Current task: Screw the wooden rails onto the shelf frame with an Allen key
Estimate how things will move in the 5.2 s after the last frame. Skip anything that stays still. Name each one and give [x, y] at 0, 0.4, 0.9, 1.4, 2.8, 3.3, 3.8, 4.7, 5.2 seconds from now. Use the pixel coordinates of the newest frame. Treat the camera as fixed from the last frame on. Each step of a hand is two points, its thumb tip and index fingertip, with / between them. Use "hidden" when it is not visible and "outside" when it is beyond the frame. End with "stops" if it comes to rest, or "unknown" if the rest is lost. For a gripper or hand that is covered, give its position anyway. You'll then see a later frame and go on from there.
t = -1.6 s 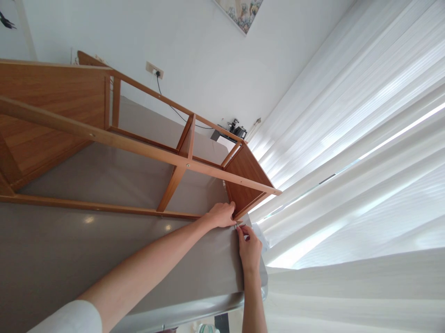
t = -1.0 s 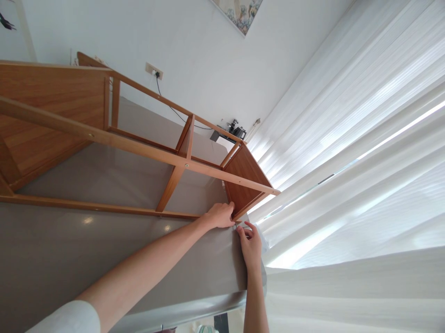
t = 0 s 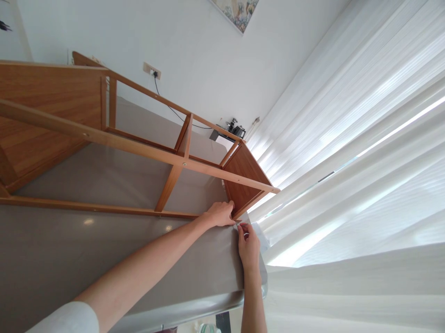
right hand: [241, 226]/[239, 228] [240, 228]/[236, 229] [240, 225]/[238, 226] [242, 224]/[247, 219] [239, 227]/[237, 229] [242, 226]/[243, 225] [243, 225]/[244, 226] [240, 227]/[239, 226] [239, 227]/[238, 226]

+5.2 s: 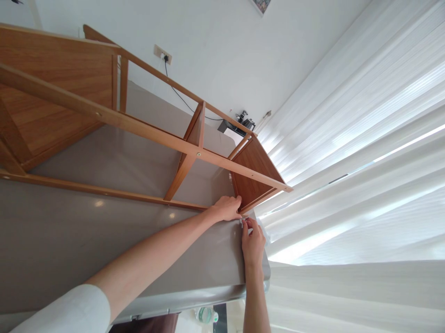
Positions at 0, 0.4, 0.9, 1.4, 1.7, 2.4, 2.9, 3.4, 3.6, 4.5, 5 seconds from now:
right hand: [245, 222]/[244, 221] [249, 221]/[253, 217] [251, 221]/[252, 221] [247, 222]/[245, 223] [245, 222]/[243, 222] [250, 221]/[249, 222] [246, 221]/[244, 222] [245, 222]/[244, 221] [248, 221]/[247, 222] [249, 221]/[249, 222] [246, 221]/[244, 221]

